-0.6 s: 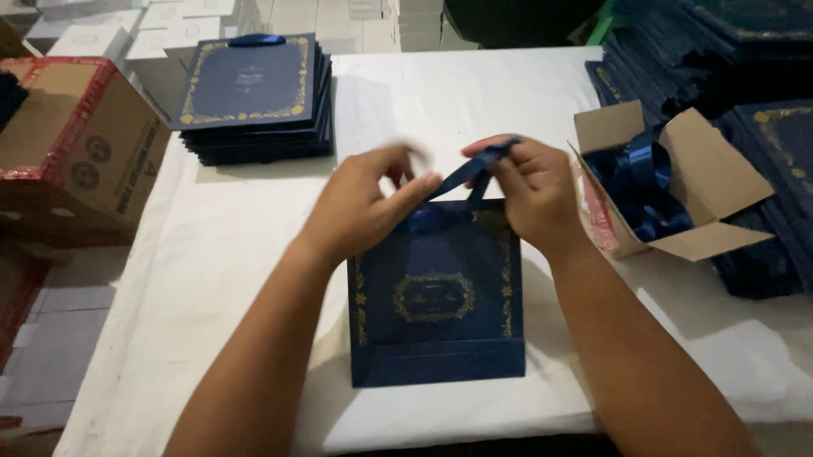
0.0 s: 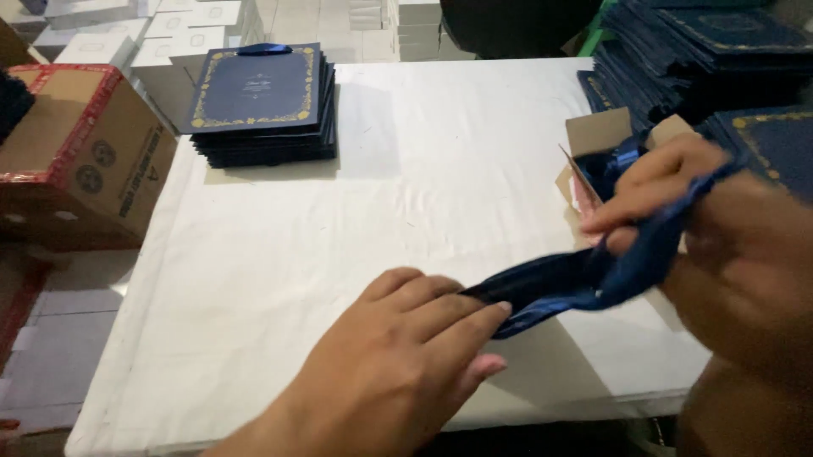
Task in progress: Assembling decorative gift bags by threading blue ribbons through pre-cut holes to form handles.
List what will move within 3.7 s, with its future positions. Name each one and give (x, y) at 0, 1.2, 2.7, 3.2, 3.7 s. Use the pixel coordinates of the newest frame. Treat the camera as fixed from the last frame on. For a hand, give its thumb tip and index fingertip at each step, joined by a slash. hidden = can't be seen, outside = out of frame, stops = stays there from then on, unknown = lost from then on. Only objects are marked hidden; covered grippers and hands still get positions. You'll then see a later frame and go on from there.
navy gift bag with gold border and blue ribbon handles: (559, 287) (533, 320) (461, 230) (425, 215) (228, 61)
left hand: (504, 359)/(508, 310) (510, 362)/(479, 371) (349, 167)/(402, 192) (340, 170)/(370, 182) (283, 171)/(323, 190)
right hand: (613, 234)/(588, 222) (522, 427)/(550, 362) (534, 281)/(493, 237) (474, 245)/(443, 222) (278, 82)/(231, 60)

